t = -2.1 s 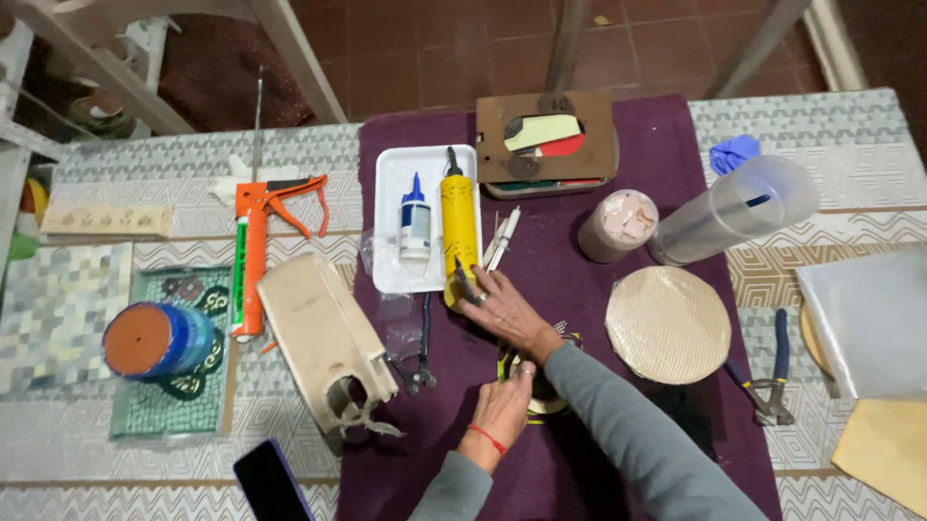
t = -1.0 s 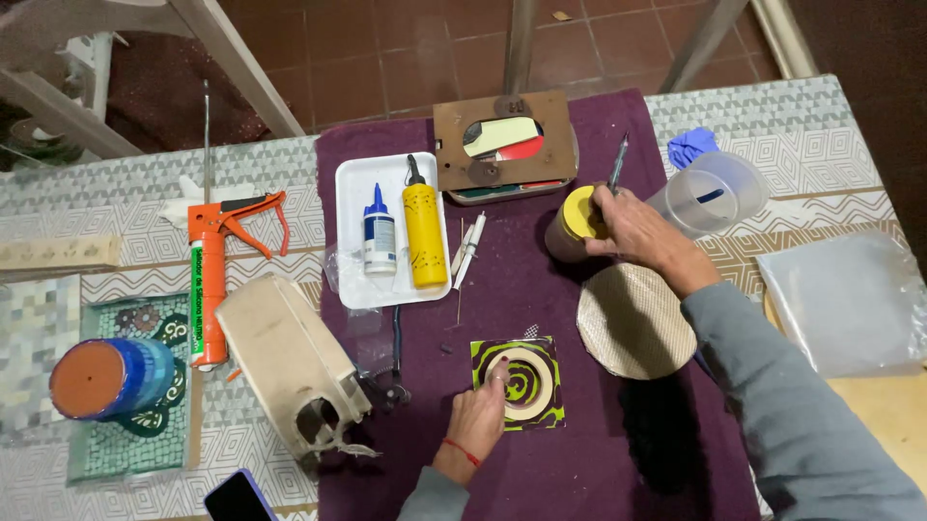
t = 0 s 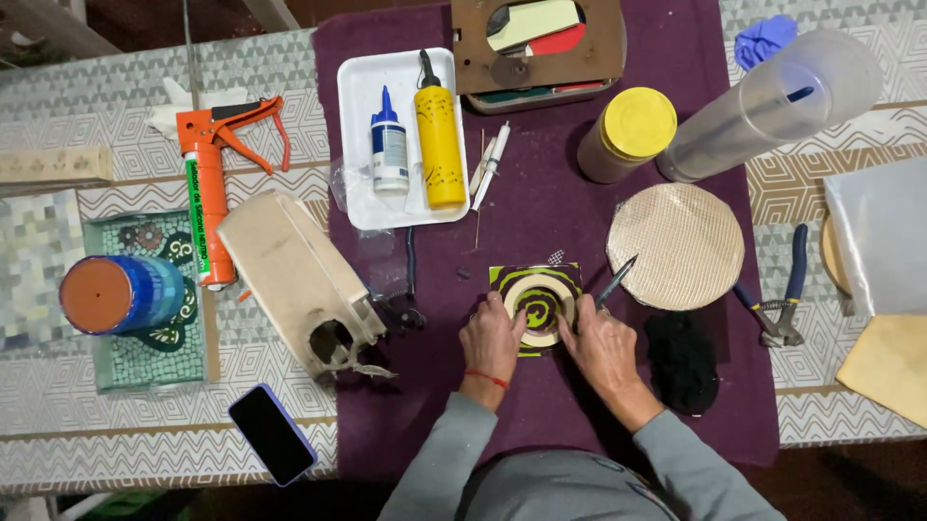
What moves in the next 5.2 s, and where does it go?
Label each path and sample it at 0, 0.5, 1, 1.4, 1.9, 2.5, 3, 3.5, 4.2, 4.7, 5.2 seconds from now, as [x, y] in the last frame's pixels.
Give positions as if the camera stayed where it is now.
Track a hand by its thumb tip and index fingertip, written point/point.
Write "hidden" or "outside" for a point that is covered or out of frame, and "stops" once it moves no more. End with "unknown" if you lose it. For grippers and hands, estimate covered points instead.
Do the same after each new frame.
black pen-shaped tool: [610, 287] [636, 263] [638, 288] [624, 297] [607, 314] [537, 330] [473, 368] [412, 303] [520, 338] [521, 346] [523, 349]
masking tape roll: [539, 310] [510, 263] [497, 224] [526, 210] stops
left hand: [522, 313]/[499, 301] [484, 273]/[469, 269] [473, 235]/[460, 231] [502, 218]/[485, 212] [504, 212]/[491, 212] [535, 329]/[551, 316] [474, 371]/[491, 356] [422, 317]/[429, 293] [490, 359]/[491, 344] stops
right hand: [561, 319]/[584, 313] [590, 302]/[603, 296] [614, 334]/[616, 320] [598, 341]/[601, 328] [581, 348]/[582, 337] [545, 367]/[552, 363] [500, 393]/[495, 417] [530, 368]/[519, 352] [573, 313]/[556, 313] [561, 321]/[543, 324] [559, 329]/[543, 329]

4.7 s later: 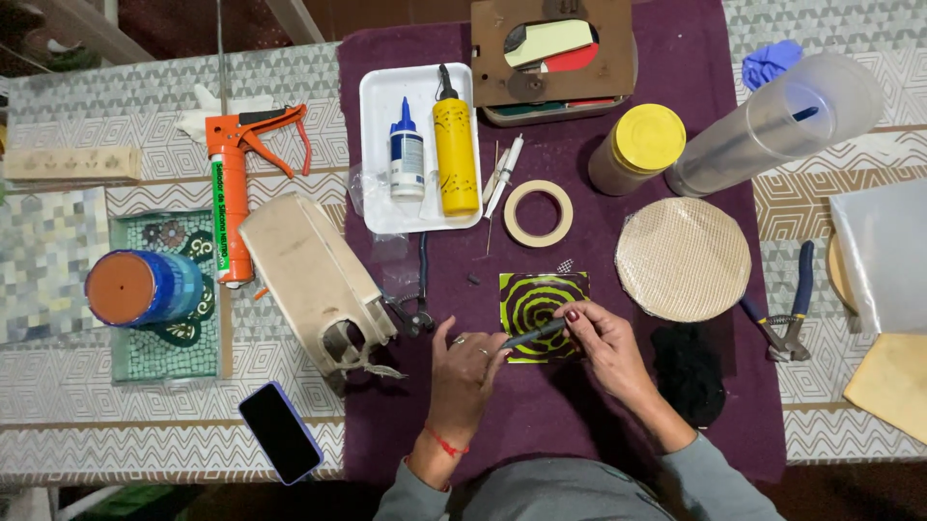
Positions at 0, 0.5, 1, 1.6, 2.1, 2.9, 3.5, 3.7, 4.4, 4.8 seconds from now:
black pen-shaped tool: [533, 336] [534, 339] [535, 341] [472, 276] [483, 232] [477, 260] stops
tall translucent plastic tube: [775, 126] [775, 126] [775, 126] [775, 126] [778, 123] [762, 170] [713, 157] [716, 156] [795, 104] [776, 117]
metal glass cutter: hidden hidden hidden hidden hidden hidden hidden hidden [905, 131] [635, 333]
left hand: [508, 351]/[507, 338] [509, 350]/[510, 337] [512, 347]/[517, 338] [463, 289]/[462, 281] [484, 256]/[482, 231] [704, 211]/[739, 165] [706, 198]/[723, 149] [715, 204]/[732, 153] [785, 69]/[784, 40] [599, 196]/[613, 176]
right hand: [572, 317]/[554, 319] [571, 324]/[555, 324] [569, 329]/[556, 329] [568, 296]/[569, 262] [765, 157]/[785, 143] [773, 242]/[762, 220] [697, 196]/[702, 196] [708, 195]/[706, 196] [873, 172]/[892, 211] [617, 348]/[608, 337]

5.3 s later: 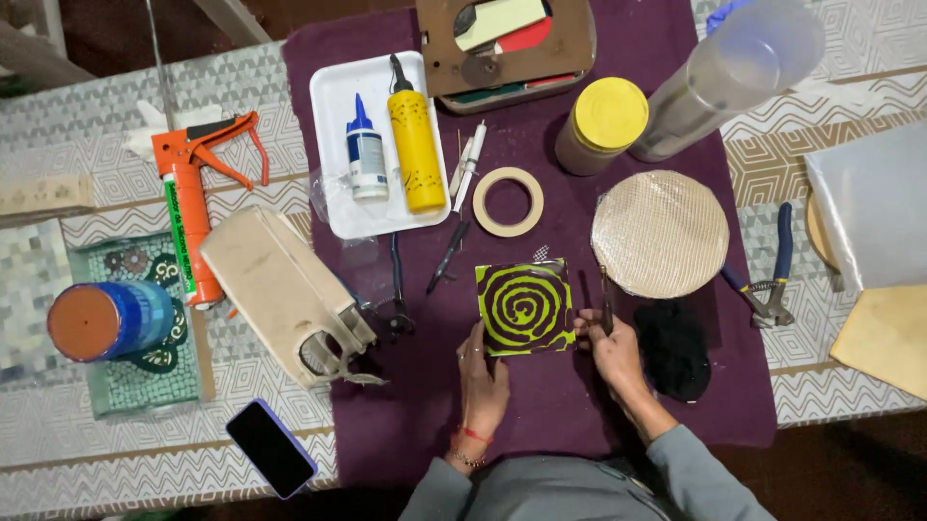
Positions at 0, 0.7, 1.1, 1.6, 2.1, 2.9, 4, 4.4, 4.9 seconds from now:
metal glass cutter: [607, 307] [569, 257] [558, 242] [644, 247] [632, 304] [585, 380] [561, 304] stops
small white mesh scrap: [540, 253] [551, 254] [518, 248] [485, 241] stops
left hand: [499, 366]/[484, 323] [524, 382]/[471, 338] [536, 380]/[478, 342] [537, 375]/[477, 336] [546, 371]/[482, 337] [522, 344]/[528, 321] [521, 347]/[536, 318] [522, 349]/[533, 329] [527, 350]/[527, 341]
right hand: [592, 325]/[580, 317] [563, 268]/[561, 246] [561, 257]/[564, 255] [617, 247]/[607, 278] [604, 306]/[602, 287] [569, 386]/[561, 359] [575, 323]/[557, 298] stops

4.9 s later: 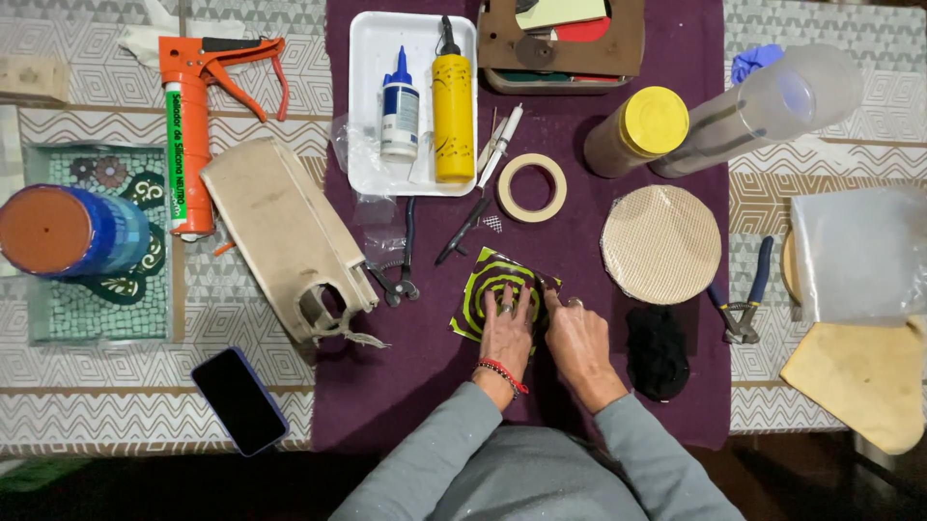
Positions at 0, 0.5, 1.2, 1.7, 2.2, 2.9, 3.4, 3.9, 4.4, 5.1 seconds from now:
metal glass cutter: [552, 297] [547, 295] [550, 295] [551, 293] [551, 294] [557, 298] [557, 302] [556, 305] [558, 311] [559, 316]
left hand: [510, 339]/[508, 330] [519, 326]/[526, 308] [520, 325]/[536, 304] [519, 324]/[535, 303] [521, 323]/[538, 302] [517, 324]/[540, 301] [520, 322]/[539, 300] [517, 324]/[537, 299] [507, 327]/[533, 296] [504, 326]/[530, 295]
right hand: [565, 318]/[548, 291] [560, 317]/[543, 291] [562, 311]/[548, 294] [562, 310]/[552, 294] [563, 309]/[561, 308] [567, 315]/[558, 305] [566, 315]/[556, 309] [571, 323]/[556, 309] [571, 330]/[555, 312] [571, 339]/[557, 312]

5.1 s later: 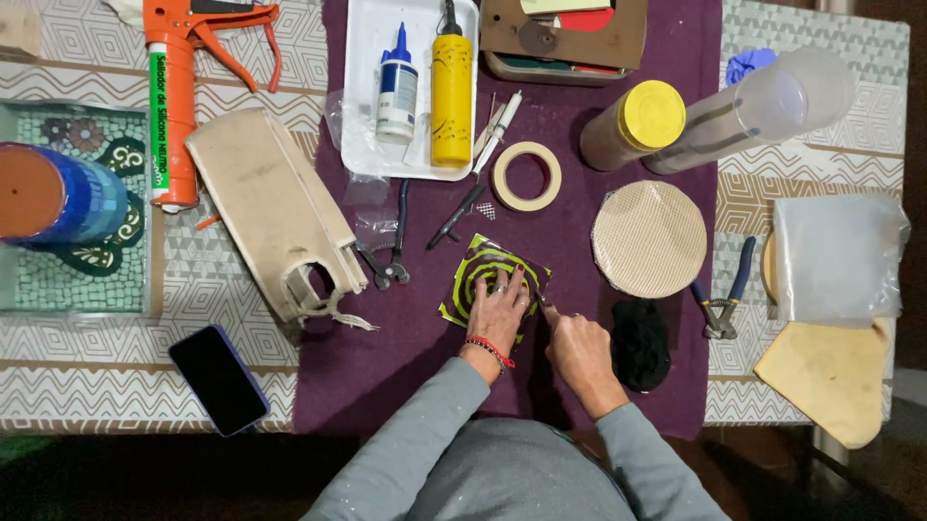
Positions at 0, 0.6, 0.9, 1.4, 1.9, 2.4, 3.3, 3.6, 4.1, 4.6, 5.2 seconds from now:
green spiral glass tile: [495, 288] [495, 288] [495, 288] [495, 288] [506, 297] stops
metal glass cutter: [550, 313] [550, 312] [552, 316] [583, 307] [567, 304] [567, 265] [568, 302] [556, 292] [554, 292] [550, 289] [549, 284]
left hand: [495, 319]/[523, 290] [505, 326]/[523, 287] [507, 327]/[523, 287] [507, 333]/[519, 288] [441, 311]/[441, 270] [472, 356]/[448, 308] [487, 379]/[501, 353] [509, 333]/[527, 311] [496, 334]/[516, 311] [498, 335]/[512, 316] [500, 337]/[509, 324]
right hand: [561, 336]/[548, 309] [562, 338]/[547, 310] [564, 340]/[550, 312] [589, 323]/[584, 315] [568, 318]/[551, 328] [572, 279]/[561, 292] [575, 320]/[574, 302] [564, 307]/[551, 288] [561, 309]/[548, 289] [557, 306]/[542, 289] [554, 305]/[547, 300]

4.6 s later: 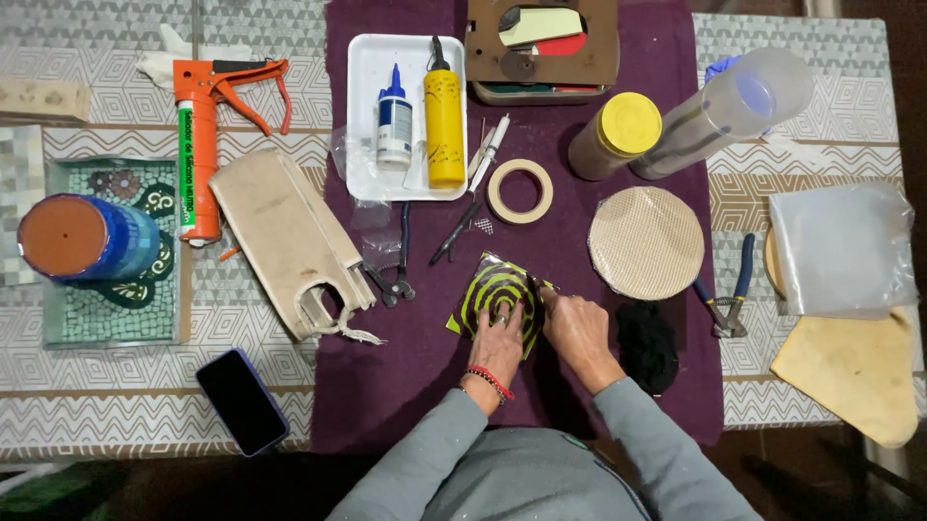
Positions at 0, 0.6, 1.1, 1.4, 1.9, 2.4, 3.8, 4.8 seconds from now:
left hand: [502, 343]/[515, 325] [503, 345]/[512, 333] [508, 342]/[514, 333] [518, 284]/[533, 266] [537, 278]/[538, 285] [545, 279]/[537, 283] [520, 333]/[519, 330] [516, 328]/[523, 314]

